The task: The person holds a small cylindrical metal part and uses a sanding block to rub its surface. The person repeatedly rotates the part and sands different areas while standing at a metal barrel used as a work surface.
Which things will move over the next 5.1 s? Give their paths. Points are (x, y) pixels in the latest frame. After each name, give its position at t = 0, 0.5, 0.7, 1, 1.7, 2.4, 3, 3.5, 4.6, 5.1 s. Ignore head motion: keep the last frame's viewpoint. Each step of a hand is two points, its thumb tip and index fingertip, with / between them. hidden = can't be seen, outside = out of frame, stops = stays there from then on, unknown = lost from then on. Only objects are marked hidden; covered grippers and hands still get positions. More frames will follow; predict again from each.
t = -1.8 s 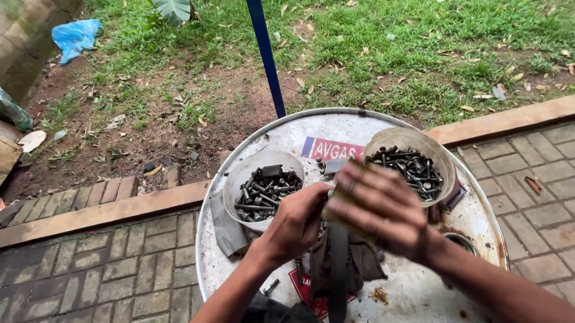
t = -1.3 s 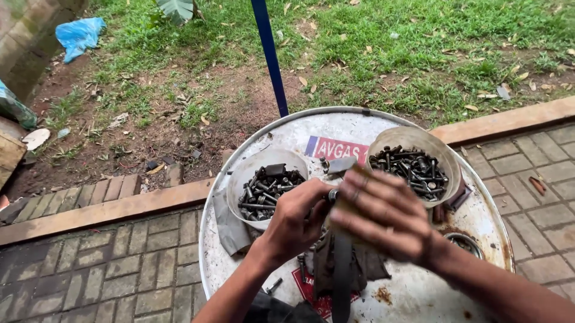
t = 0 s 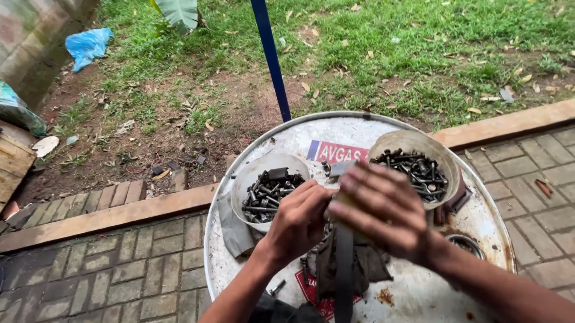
yellow-brown sanding block: (358, 201) (357, 199) (356, 201) (355, 197) (346, 215) (344, 217) (348, 204) (353, 213) (363, 198) (363, 202)
left hand: (328, 203)/(334, 205) (332, 206)/(337, 203) (333, 208)/(338, 198) (336, 205)/(337, 200) (337, 210)/(336, 203) (335, 211)/(340, 197) (331, 211)/(342, 191) (332, 214)/(344, 210) (331, 207)/(338, 202) (322, 205)/(335, 202)
right hand: (335, 216)/(332, 206) (337, 212)/(332, 204) (339, 224)/(330, 212) (339, 212)/(333, 200) (335, 242)/(324, 228) (341, 233)/(326, 222) (337, 226)/(327, 218) (338, 238)/(330, 228) (346, 217)/(336, 207) (341, 220)/(337, 209)

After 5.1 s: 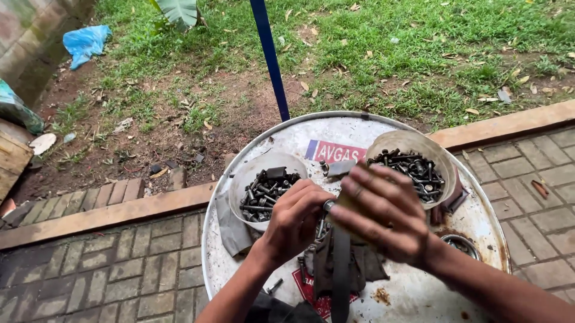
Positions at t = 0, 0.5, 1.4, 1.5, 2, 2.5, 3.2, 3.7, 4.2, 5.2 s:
yellow-brown sanding block: (360, 202) (356, 201) (347, 212) (354, 208) (345, 212) (394, 159) (379, 179) (373, 187) (371, 197) (376, 189)
small cylindrical metal part: (329, 205) (330, 205) (326, 201) (327, 201) (324, 202) (331, 206) (330, 206) (328, 198) (335, 204) (340, 202)
left hand: (319, 204)/(332, 201) (328, 209)/(341, 203) (333, 215)/(336, 201) (327, 207)/(336, 201) (331, 216)/(336, 202) (330, 210)/(336, 208) (332, 209)/(336, 206) (324, 202)/(331, 197) (326, 202)/(342, 191) (333, 198)/(346, 192)
right hand: (339, 219)/(335, 209) (338, 225)/(332, 212) (339, 238)/(322, 231) (339, 224)/(328, 219) (340, 234)/(322, 226) (390, 176)/(380, 158) (364, 197)/(360, 188) (361, 205)/(352, 196) (361, 225)/(345, 212) (360, 213)/(352, 204)

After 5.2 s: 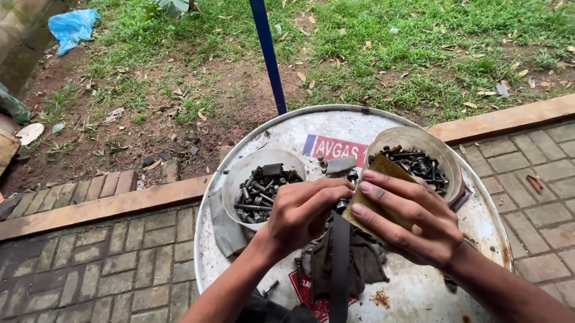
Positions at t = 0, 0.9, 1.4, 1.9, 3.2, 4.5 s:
yellow-brown sanding block: (381, 193) (373, 210) (368, 216) (368, 212) (369, 207) (366, 210)
small cylindrical metal part: (341, 205) (339, 207) (340, 211) hidden (345, 193) (347, 192)
left hand: (334, 202)/(347, 195) (328, 205)/(346, 197) (335, 206)/(349, 199) (341, 209)/(350, 202) (336, 197)/(353, 178) (337, 200)/(353, 181)
right hand: (363, 217)/(355, 209) (352, 235)/(349, 223) (345, 241)/(343, 229) (341, 228)/(347, 222) (345, 221)/(343, 216) (340, 224)/(339, 218)

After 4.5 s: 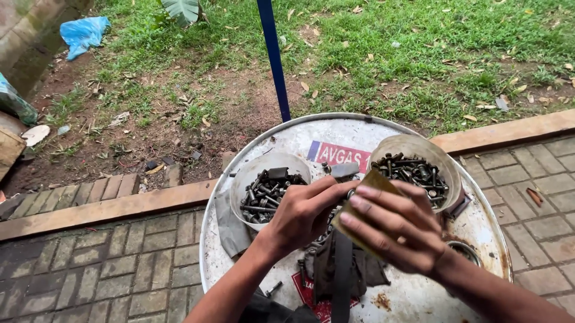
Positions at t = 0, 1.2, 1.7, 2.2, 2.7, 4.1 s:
yellow-brown sanding block: (368, 210) (376, 200) (383, 184) (384, 182) (379, 192) (377, 188)
small cylindrical metal part: (350, 194) (348, 187) (348, 183) (346, 181) (346, 181) (340, 191)
left hand: (340, 201)/(356, 183) (332, 190)/(349, 180) (337, 184)/(354, 181) (340, 183)/(350, 179) (337, 187)/(344, 174) (345, 199)/(335, 203)
right hand: (343, 223)/(343, 217) (349, 213)/(352, 203) (366, 203)/(355, 190) (368, 198)/(355, 186) (353, 202)/(357, 197) (369, 203)/(349, 196)

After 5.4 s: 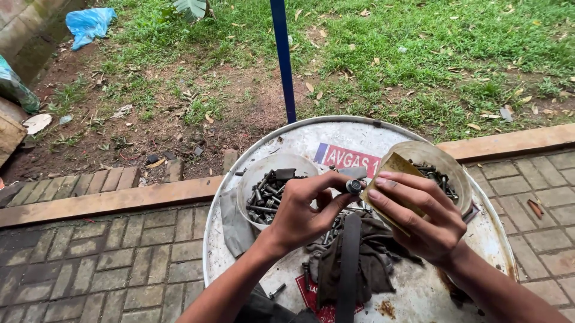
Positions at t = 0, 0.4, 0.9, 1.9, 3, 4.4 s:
yellow-brown sanding block: (394, 190) (392, 189) (391, 192) (381, 203) stops
right hand: (387, 208)/(368, 201) (386, 212)/(367, 202) (387, 213)/(364, 203) (376, 224)/(354, 218) (382, 236)/(357, 217) (388, 233)/(359, 214)

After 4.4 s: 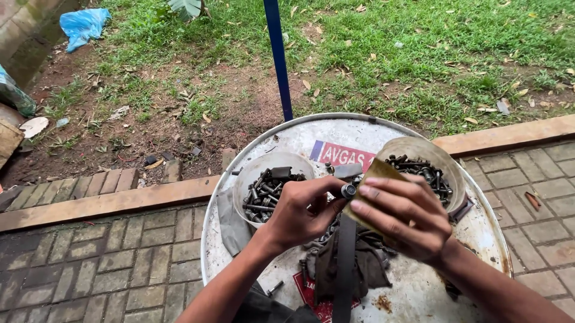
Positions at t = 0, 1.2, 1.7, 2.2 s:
yellow-brown sanding block: (376, 197) (376, 197) (383, 188) (379, 194)
right hand: (380, 229)/(351, 211) (354, 214)/(355, 205) (375, 211)/(358, 196) (360, 213)/(357, 201)

